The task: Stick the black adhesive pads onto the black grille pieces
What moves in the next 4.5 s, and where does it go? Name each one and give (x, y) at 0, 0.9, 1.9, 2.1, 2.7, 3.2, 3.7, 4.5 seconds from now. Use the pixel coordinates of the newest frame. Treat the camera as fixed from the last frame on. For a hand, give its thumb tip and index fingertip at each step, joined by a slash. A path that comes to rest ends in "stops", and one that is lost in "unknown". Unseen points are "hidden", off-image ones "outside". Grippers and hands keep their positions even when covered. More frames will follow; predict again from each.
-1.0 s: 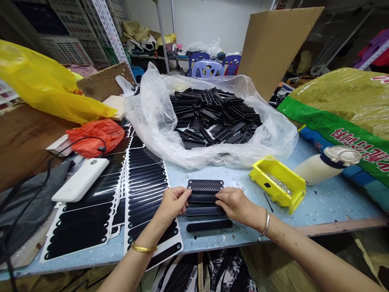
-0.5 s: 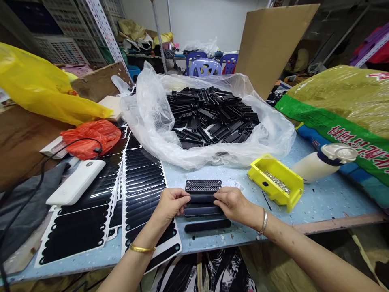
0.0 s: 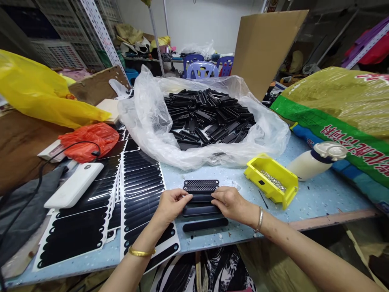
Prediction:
black grille piece: (200, 202) (201, 201) (202, 200) (202, 199) (204, 197) (214, 197) (216, 198) (211, 197)
black adhesive pad: (200, 198) (201, 197) (202, 197) (202, 197) (204, 196) (214, 196) (216, 197) (211, 197)
left hand: (192, 194)/(190, 199) (192, 195)/(189, 199) (191, 194)/(189, 199) (191, 194)/(189, 198) (190, 195)/(189, 193) (212, 198)/(210, 200) (211, 199)/(210, 203) (209, 200)/(212, 195)
right hand: (212, 200)/(211, 201) (212, 202)/(209, 197) (214, 200)/(212, 195) (214, 198)/(211, 196) (242, 195)/(240, 198) (261, 201)/(259, 208) (253, 192)/(250, 188) (213, 195)/(220, 200)

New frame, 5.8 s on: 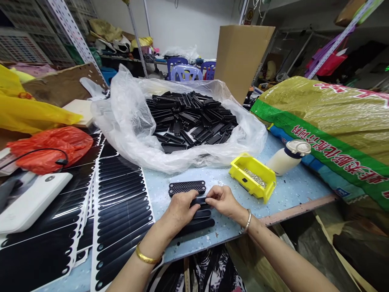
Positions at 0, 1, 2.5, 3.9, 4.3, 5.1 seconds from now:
left hand: (196, 204)/(200, 200) (189, 207)/(192, 206) (199, 204)/(201, 206) (198, 203)/(201, 205) (199, 203)/(201, 204) (198, 202)/(201, 200)
right hand: (206, 200)/(208, 202) (193, 204)/(200, 204) (209, 202)/(207, 199) (200, 196)/(207, 201) (202, 201)/(207, 201) (209, 198)/(208, 195)

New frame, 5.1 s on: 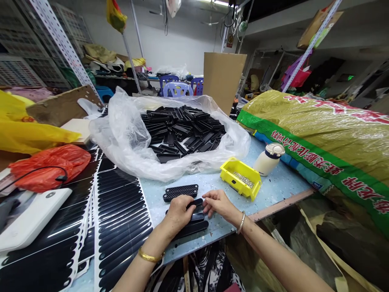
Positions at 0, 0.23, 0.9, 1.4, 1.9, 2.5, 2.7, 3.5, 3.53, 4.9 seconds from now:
black grille piece: (194, 204) (194, 201) (194, 202) (190, 194) (187, 201) (183, 203) (184, 207) (185, 216) stops
black adhesive pad: (194, 203) (194, 200) (194, 201) (190, 194) (187, 200) (183, 202) (184, 206) (185, 215) stops
sheet of black adhesive pads: (122, 217) (122, 217) (122, 217) (122, 217) (122, 217) (122, 217) (122, 217) (122, 217) (122, 217) (108, 234)
black adhesive pad: hidden hidden hidden hidden hidden hidden hidden (130, 271) (130, 271) (125, 278)
left hand: (192, 205)/(196, 204) (192, 203)/(195, 201) (197, 194)/(192, 208) (182, 199)/(181, 198) (180, 207)/(179, 205) (171, 199)/(170, 213) (173, 203)/(170, 217) (86, 291)/outside (89, 290)/outside (105, 286)/outside
right hand: (202, 200)/(202, 198) (199, 197)/(198, 198) (196, 193)/(195, 196) (208, 183)/(202, 186) (191, 191)/(193, 189) (198, 192)/(198, 206) (198, 198)/(201, 210) (183, 250)/(182, 254) (179, 258)/(177, 258) outside/(121, 284)

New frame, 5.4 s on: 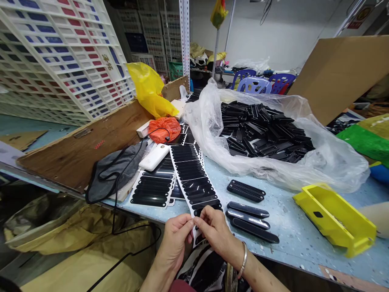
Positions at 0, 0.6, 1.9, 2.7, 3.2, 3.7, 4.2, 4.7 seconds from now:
black grille piece: (248, 210) (248, 210) (248, 210) (248, 210) (248, 210) (248, 210) (248, 210) (254, 204)
black adhesive pad: (248, 209) (248, 209) (248, 209) (248, 209) (248, 209) (248, 209) (248, 209) (254, 203)
black adhesive pad: (197, 216) (193, 215) (197, 216) (195, 217) (139, 193) (235, 211) (250, 199) (267, 188)
left hand: (199, 218)/(199, 228) (188, 214)/(187, 221) (206, 217)/(194, 222) (191, 213)/(191, 224) (134, 202)/(135, 200) (223, 204)/(223, 216) (236, 192)/(247, 192) (238, 197)/(241, 194)
right hand: (195, 217)/(201, 225) (201, 210)/(201, 220) (202, 219)/(205, 225) (200, 212)/(199, 218) (202, 213)/(195, 219) (282, 204)/(273, 212) (271, 209)/(265, 212) (283, 198)/(279, 199)

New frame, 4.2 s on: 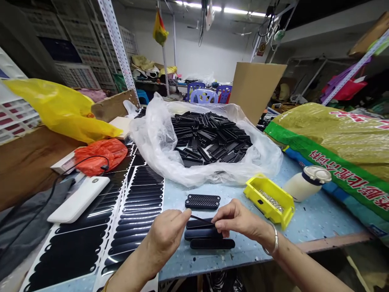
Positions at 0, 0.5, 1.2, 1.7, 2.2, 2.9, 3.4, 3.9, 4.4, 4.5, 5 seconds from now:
black grille piece: (201, 224) (209, 220) (218, 224) (217, 225) (207, 227) stops
black adhesive pad: (201, 223) (209, 219) (218, 223) (217, 224) (207, 226) stops
black adhesive pad: (201, 219) (220, 196) (226, 204) (221, 197) (205, 199) (201, 206) stops
black grille piece: (204, 200) (204, 200) (204, 200) (204, 200) (201, 204) (201, 211) stops
left hand: (184, 219)/(195, 214) (192, 219)/(197, 214) (211, 223)/(216, 224) (224, 227)/(216, 226) (189, 207)/(191, 205) (193, 212)/(193, 206) (194, 211)/(193, 205) (193, 203)/(193, 206) stops
right hand: (216, 226)/(214, 229) (230, 205)/(228, 206) (229, 208)/(229, 212) (229, 207)/(228, 207) (216, 202)/(214, 203) (213, 207)/(210, 209) stops

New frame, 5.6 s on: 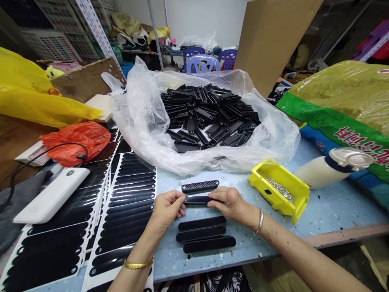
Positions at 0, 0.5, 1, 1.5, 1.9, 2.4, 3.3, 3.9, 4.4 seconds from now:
black adhesive pad: (198, 200) (198, 199) (198, 198) (198, 198) (198, 199) (203, 200) (209, 201) (203, 203) (201, 209)
black grille piece: (198, 204) (198, 202) (198, 202) (198, 201) (198, 202) (203, 203) (209, 204) (203, 206) (201, 211)
left hand: (189, 195)/(187, 199) (189, 195)/(186, 200) (189, 194)/(187, 199) (189, 194)/(186, 200) (190, 195)/(186, 201) (189, 195)/(186, 201) (204, 197)/(195, 200) (187, 197)/(184, 207) (76, 279)/(75, 279)
right hand: (208, 202)/(205, 198) (209, 203)/(205, 198) (208, 201)/(206, 196) (210, 203)/(205, 198) (210, 203)/(206, 197) (219, 207)/(223, 193) (220, 193)/(219, 199) (220, 194)/(223, 205) (204, 266)/(198, 251)

